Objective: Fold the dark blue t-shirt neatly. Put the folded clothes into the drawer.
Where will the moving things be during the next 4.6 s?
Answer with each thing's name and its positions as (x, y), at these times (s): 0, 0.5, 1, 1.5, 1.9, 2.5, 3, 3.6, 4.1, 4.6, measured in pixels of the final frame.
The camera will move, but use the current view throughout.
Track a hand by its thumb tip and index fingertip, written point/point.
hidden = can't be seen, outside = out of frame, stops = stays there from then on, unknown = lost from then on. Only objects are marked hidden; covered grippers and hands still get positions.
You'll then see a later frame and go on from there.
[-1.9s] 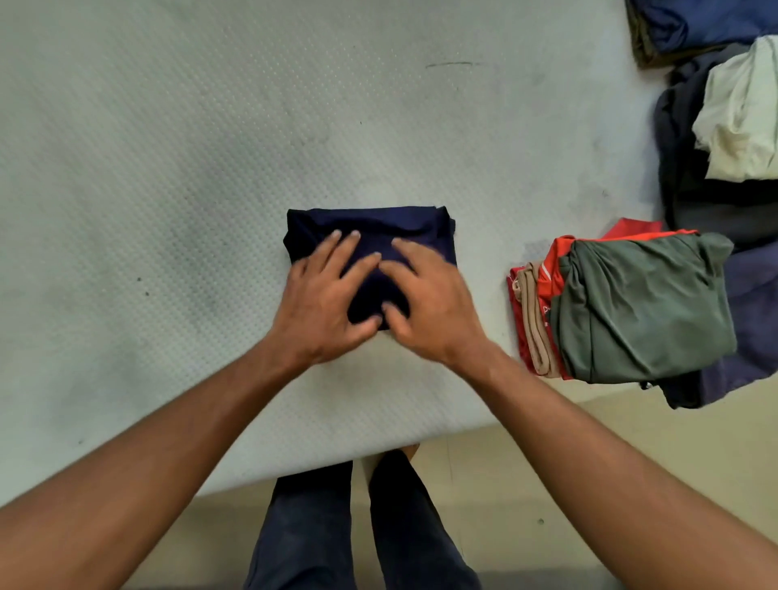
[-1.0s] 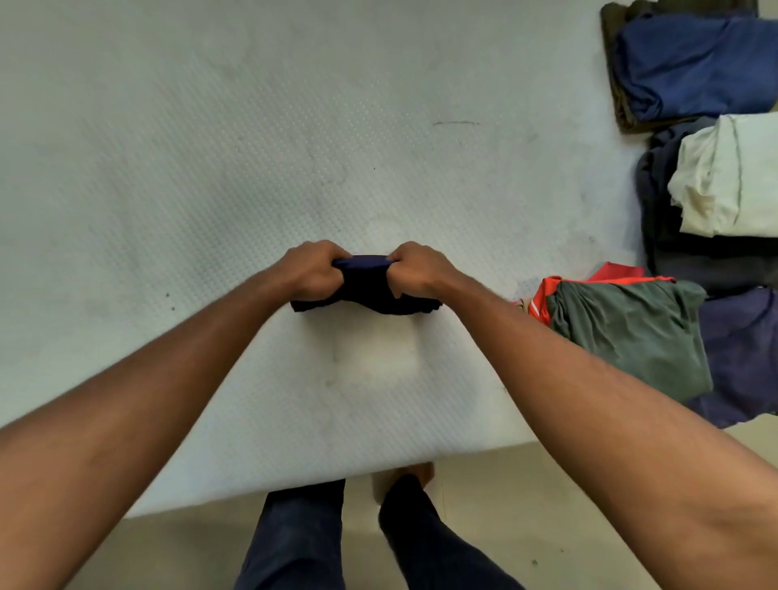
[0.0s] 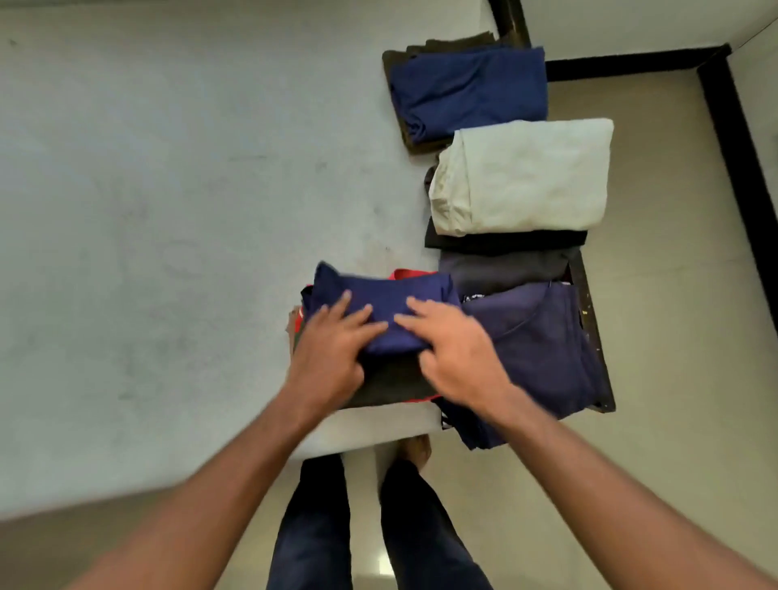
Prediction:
dark blue t-shirt: (382, 309) (383, 329) stops
gray drawer with black handle: hidden hidden hidden hidden hidden outside outside outside (777, 152) (769, 172)
left hand: (344, 373)/(378, 334) (379, 395)/(381, 358) (364, 348)/(358, 307) (365, 347)/(358, 320) (460, 316)/(463, 311) outside outside outside outside (759, 133)/(763, 136)
right hand: (429, 359)/(400, 328) (394, 410)/(395, 341) (391, 337)/(395, 311) (381, 345)/(383, 324) (559, 332)/(541, 325) outside outside outside outside (761, 153)/(753, 160)

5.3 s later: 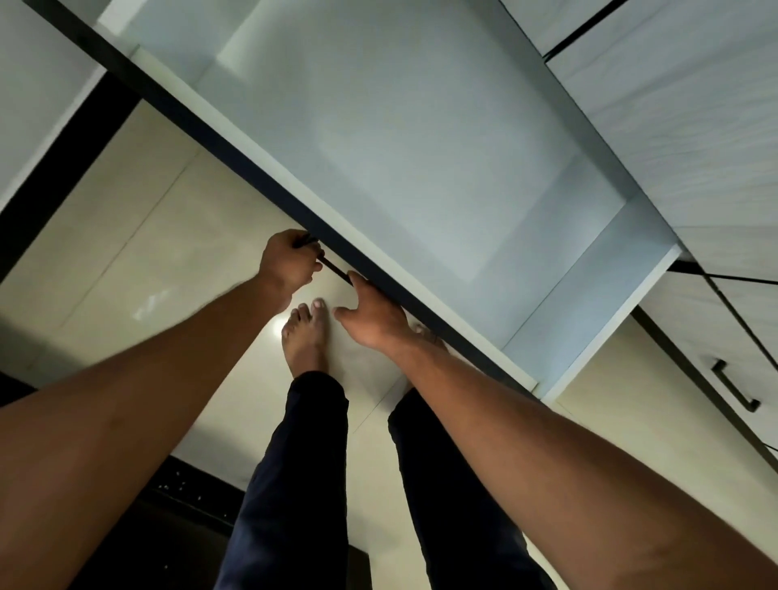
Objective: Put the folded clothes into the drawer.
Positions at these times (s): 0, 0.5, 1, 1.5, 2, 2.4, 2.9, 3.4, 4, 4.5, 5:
gray drawer with black handle: (395, 182) (392, 179) (408, 163) stops
left hand: (313, 244)/(321, 243) (305, 241)/(307, 241) (272, 468)/(282, 450) outside outside outside outside outside outside outside outside
right hand: (332, 303)/(351, 266) (330, 313)/(344, 287) (370, 431)/(366, 428) outside outside outside outside outside outside outside outside

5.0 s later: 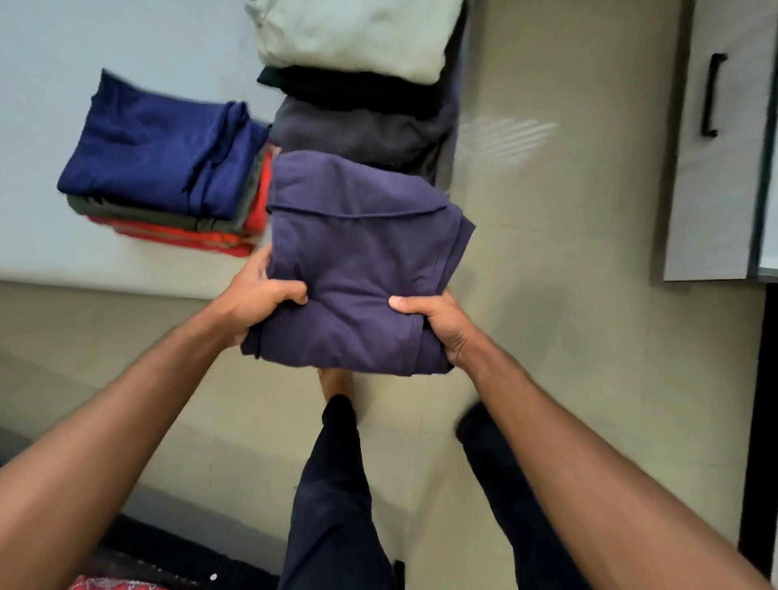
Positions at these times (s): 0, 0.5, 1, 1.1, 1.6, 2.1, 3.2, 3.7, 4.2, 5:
folded purple clothes: (359, 265) (760, 174) outside outside outside outside outside outside stops
left hand: (303, 299)/(307, 260) (704, 190)/(711, 139) outside outside outside (764, 180)/outside (755, 191)/(775, 191) (752, 140)/(751, 140) (543, 228)/(549, 223) (169, 268)/(180, 265)
right hand: (388, 307)/(401, 279) (765, 246)/(741, 221) outside outside (777, 215)/(774, 229) outside (759, 218)/(763, 224) outside (629, 255)/(616, 250) (228, 166)/(272, 170)

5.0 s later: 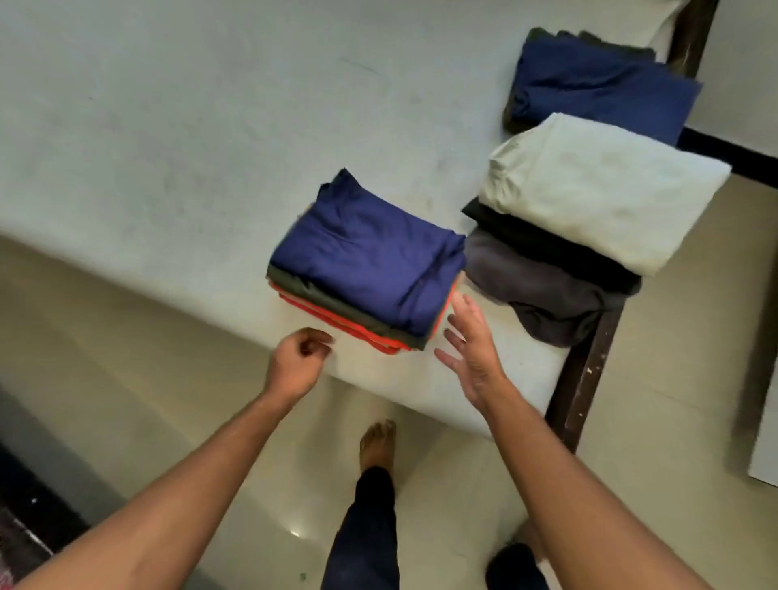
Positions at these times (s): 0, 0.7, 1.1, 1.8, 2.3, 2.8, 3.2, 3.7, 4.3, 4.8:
dark blue t-shirt: (371, 255) (372, 251) (362, 277) (766, 398) outside outside outside outside outside outside
stack of green, red and tan clothes: (343, 319) (347, 317) (341, 345) (679, 468) outside outside outside outside outside outside
left hand: (325, 350)/(333, 348) (345, 234)/(335, 220) (327, 273)/(328, 251) outside/(723, 332) outside outside outside outside outside outside
right hand: (448, 297)/(454, 291) (398, 256)/(426, 259) (394, 289)/(399, 285) outside outside outside outside outside outside outside

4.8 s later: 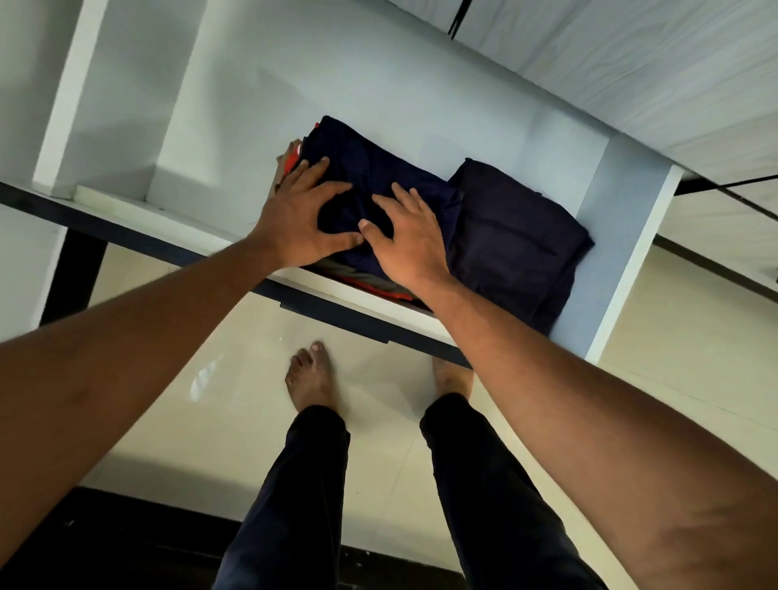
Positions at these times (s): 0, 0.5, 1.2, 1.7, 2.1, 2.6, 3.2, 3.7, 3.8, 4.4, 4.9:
left hand: (360, 238)/(346, 193) (300, 295)/(298, 289) outside outside outside outside outside outside outside outside outside
right hand: (363, 223)/(375, 199) (404, 267)/(399, 259) outside outside outside outside outside outside outside outside outside

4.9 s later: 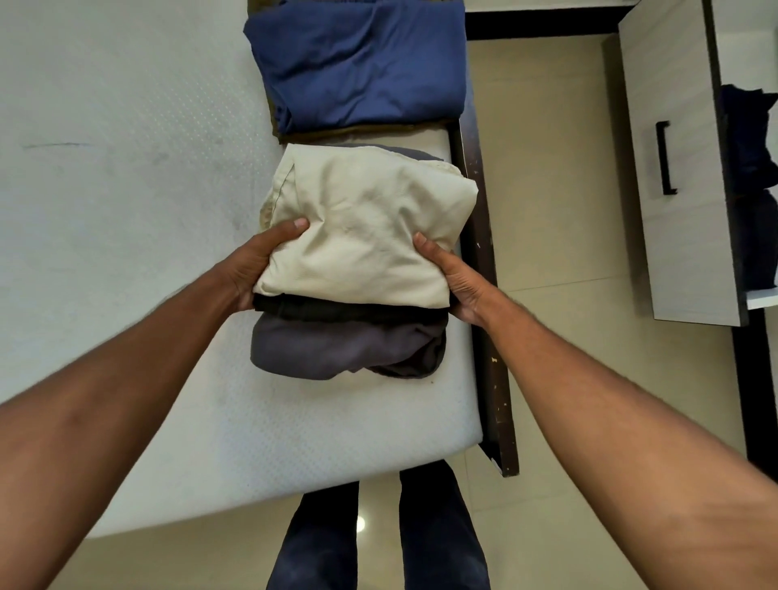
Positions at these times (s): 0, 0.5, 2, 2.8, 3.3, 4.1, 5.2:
stack of cream, black and gray clothes: (362, 234) (411, 260) outside outside (766, 48) outside (740, 47)
left hand: (312, 230)/(327, 235) (368, 270)/(364, 258) outside outside outside/(774, 2) outside (726, 47)/(738, 35)
right hand: (407, 244)/(404, 238) (468, 277)/(438, 251) outside outside (769, 56)/(743, 88) outside (737, 50)/(757, 54)

